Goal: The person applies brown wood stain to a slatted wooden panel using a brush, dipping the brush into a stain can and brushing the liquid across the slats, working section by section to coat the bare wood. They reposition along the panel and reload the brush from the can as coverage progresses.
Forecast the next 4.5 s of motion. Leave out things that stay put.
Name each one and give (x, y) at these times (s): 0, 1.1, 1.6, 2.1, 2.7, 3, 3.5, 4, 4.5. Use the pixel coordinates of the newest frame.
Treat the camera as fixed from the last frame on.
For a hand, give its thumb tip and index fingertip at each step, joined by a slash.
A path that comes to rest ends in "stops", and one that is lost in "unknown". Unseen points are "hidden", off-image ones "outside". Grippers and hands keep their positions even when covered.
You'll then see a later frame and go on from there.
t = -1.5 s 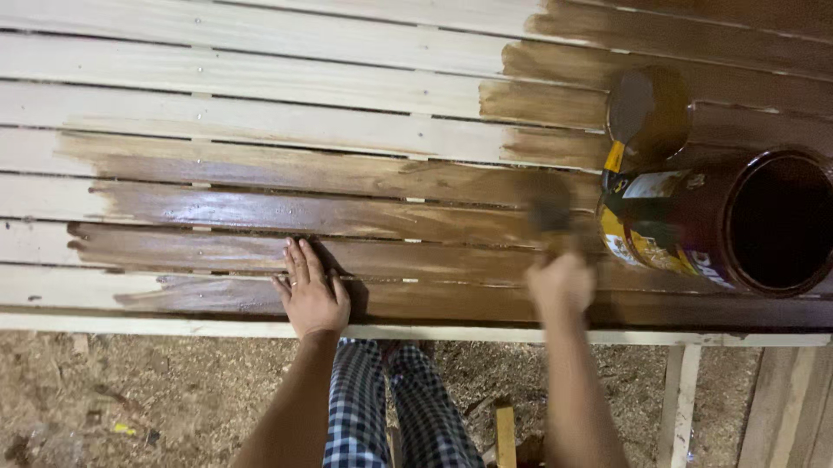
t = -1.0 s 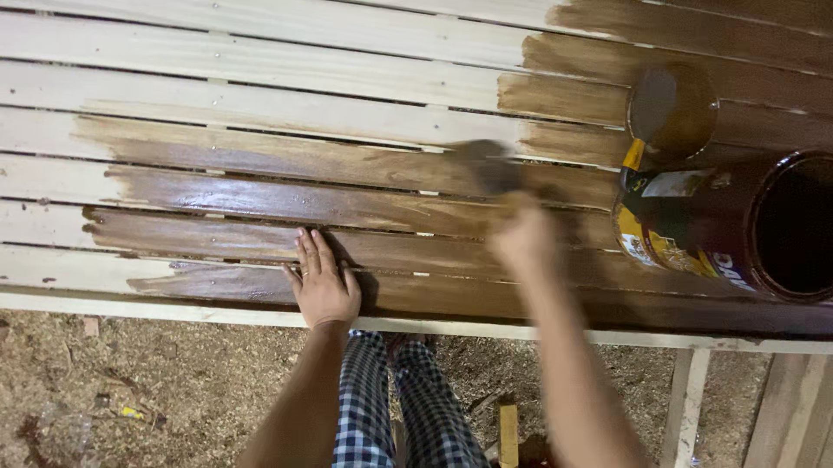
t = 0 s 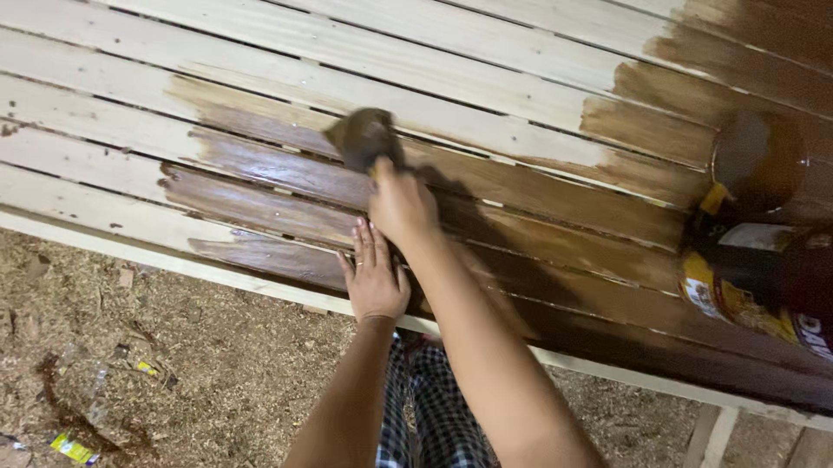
yellow-handled brush with wide stain-soaked head: (371, 147) (361, 107) (540, 159) (312, 92) (255, 88) (454, 147) (244, 97) (569, 255) (242, 175)
left hand: (396, 265)/(371, 226) (343, 253)/(313, 211) (349, 251)/(319, 211) (344, 243)/(310, 203) (348, 249)/(315, 210) (350, 247)/(318, 209) (350, 253)/(319, 210) (345, 257)/(314, 217) (293, 264)/(252, 235)
right hand: (384, 190)/(385, 162) (419, 134)/(415, 124) (563, 174)/(554, 159) (372, 122)/(373, 117) (311, 119)/(300, 96) (483, 178)/(487, 168) (287, 126)/(280, 114) (581, 308)/(586, 290) (279, 206)/(281, 177)

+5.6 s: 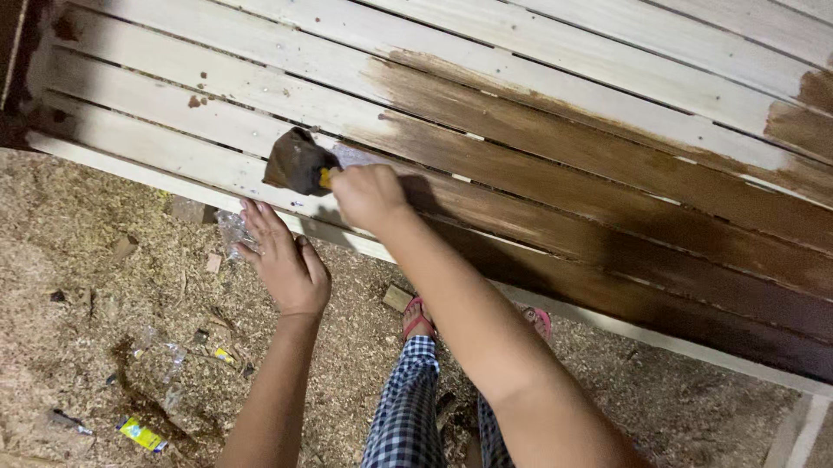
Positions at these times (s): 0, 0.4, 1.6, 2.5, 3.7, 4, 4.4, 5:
yellow-handled brush with wide stain-soaked head: (308, 168) (543, 266) (740, 352) (528, 258) (487, 232) (406, 205) (735, 341) (573, 278)
left hand: (303, 241)/(261, 205) (327, 243)/(292, 208) (515, 269)/(516, 216) (396, 236)/(364, 200) (371, 229)/(335, 193) (385, 235)/(355, 193) (483, 268)/(473, 222) (599, 288)/(601, 233)
right hand: (360, 195)/(351, 190) (584, 297)/(571, 275) (777, 394)/(769, 363) (555, 285)/(552, 276) (517, 239)/(501, 244) (434, 234)/(442, 248) (770, 363)/(764, 377) (556, 312)/(575, 308)

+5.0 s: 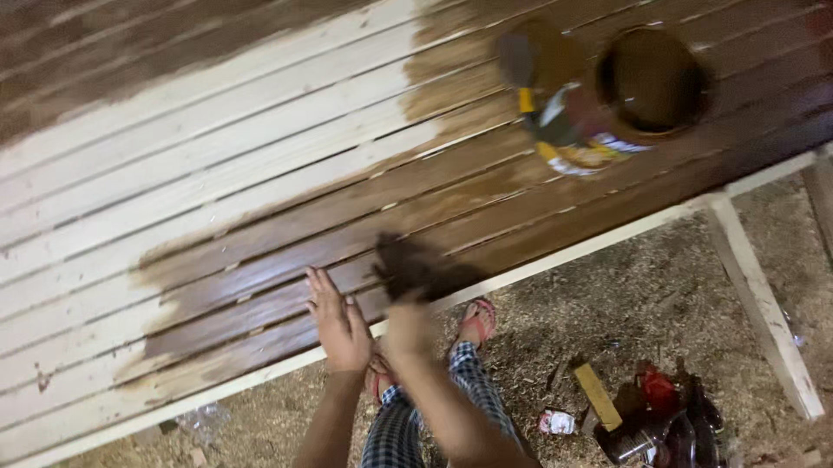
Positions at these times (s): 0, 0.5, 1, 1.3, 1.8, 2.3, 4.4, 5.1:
yellow-handled brush with wide stain-soaked head: (401, 276) (564, 231) (668, 219) (765, 192) (651, 79) (657, 72) (384, 112) (273, 159)
open can of brown wood stain: (627, 101) (627, 101) (570, 117) (591, 112) (608, 133) stops
left hand: (350, 298)/(319, 265) (452, 228)/(444, 195) (556, 128)/(544, 124) (580, 148)/(559, 127) (460, 154)/(433, 132) (406, 175)/(390, 153) (221, 241)/(186, 226) (171, 241)/(138, 215)
right hand: (405, 309)/(421, 294) (577, 254)/(574, 254) (680, 247)/(663, 255) (772, 239)/(749, 241) (640, 121)/(651, 117) (695, 74)/(707, 74) (380, 147)/(386, 141) (295, 204)/(270, 184)

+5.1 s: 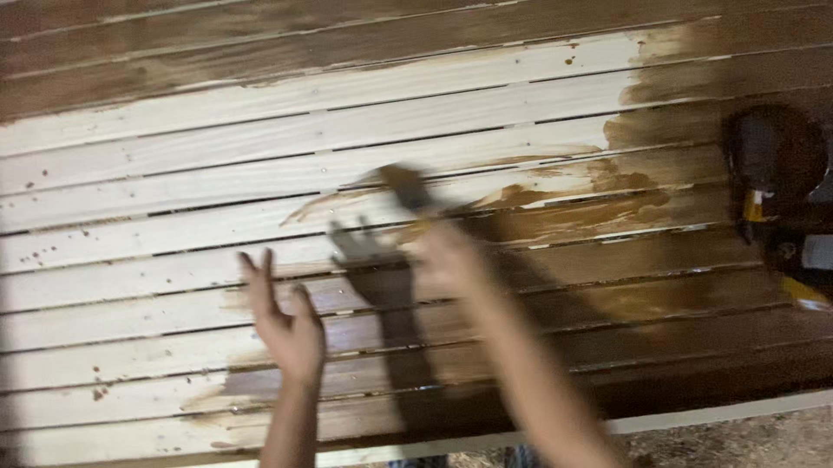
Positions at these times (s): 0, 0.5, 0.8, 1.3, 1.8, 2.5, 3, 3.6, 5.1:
yellow-handled brush with wide stain-soaked head: (413, 196) (382, 186) (396, 205) (334, 248) (538, 200) (511, 194) (345, 253) (492, 253) (782, 216)
left hand: (299, 290)/(270, 251) (288, 307)/(257, 272) (297, 318)/(260, 284) (297, 362)/(252, 346) (319, 346)/(273, 326) (293, 328)/(245, 307) (307, 328)/(258, 305) (311, 338)/(264, 316) (500, 289)/(473, 242)
right hand: (425, 255)/(402, 224) (361, 242)/(366, 224) (404, 265)/(401, 239) (329, 304)/(334, 279) (577, 206)/(573, 203) (550, 194)/(555, 190) (387, 251)/(394, 243) (463, 292)/(469, 289) (779, 245)/(769, 222)

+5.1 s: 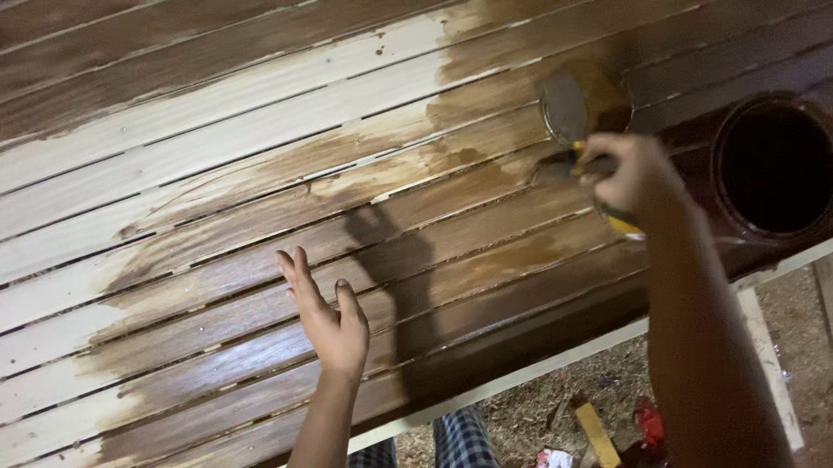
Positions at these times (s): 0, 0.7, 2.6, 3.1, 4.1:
yellow-handled brush with wide stain-soaked head: (573, 162) (540, 177) (399, 199) (479, 212) (438, 192)
left hand: (341, 284)/(296, 247) (341, 263)/(291, 236) (328, 269)/(282, 249) (349, 268)/(303, 242) (357, 261)/(315, 234)
right hand: (576, 188)/(564, 170) (533, 226)/(523, 195) (428, 225)/(424, 211) (495, 256)/(493, 244) (462, 239)/(460, 223)

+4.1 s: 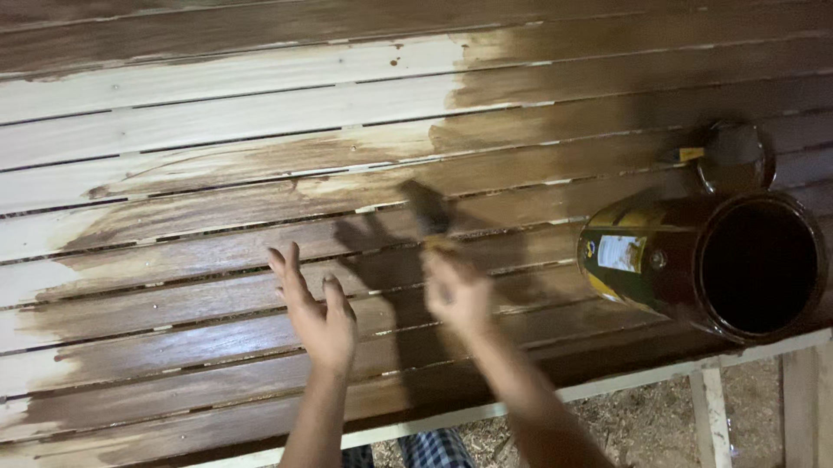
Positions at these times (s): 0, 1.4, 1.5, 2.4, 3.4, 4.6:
yellow-handled brush with wide stain-soaked head: (429, 218) (491, 142) (373, 155) (340, 167) (720, 235) (354, 113)
left hand: (330, 278)/(291, 243) (263, 276)/(215, 243) (246, 273)/(197, 242) (144, 303)/(88, 269) (467, 269)/(461, 209) (271, 284)/(225, 242)
right hand: (444, 271)/(446, 255) (459, 181)/(471, 167) (350, 211)/(356, 198) (300, 229)/(312, 193) (711, 233)/(722, 233) (402, 119)/(404, 115)

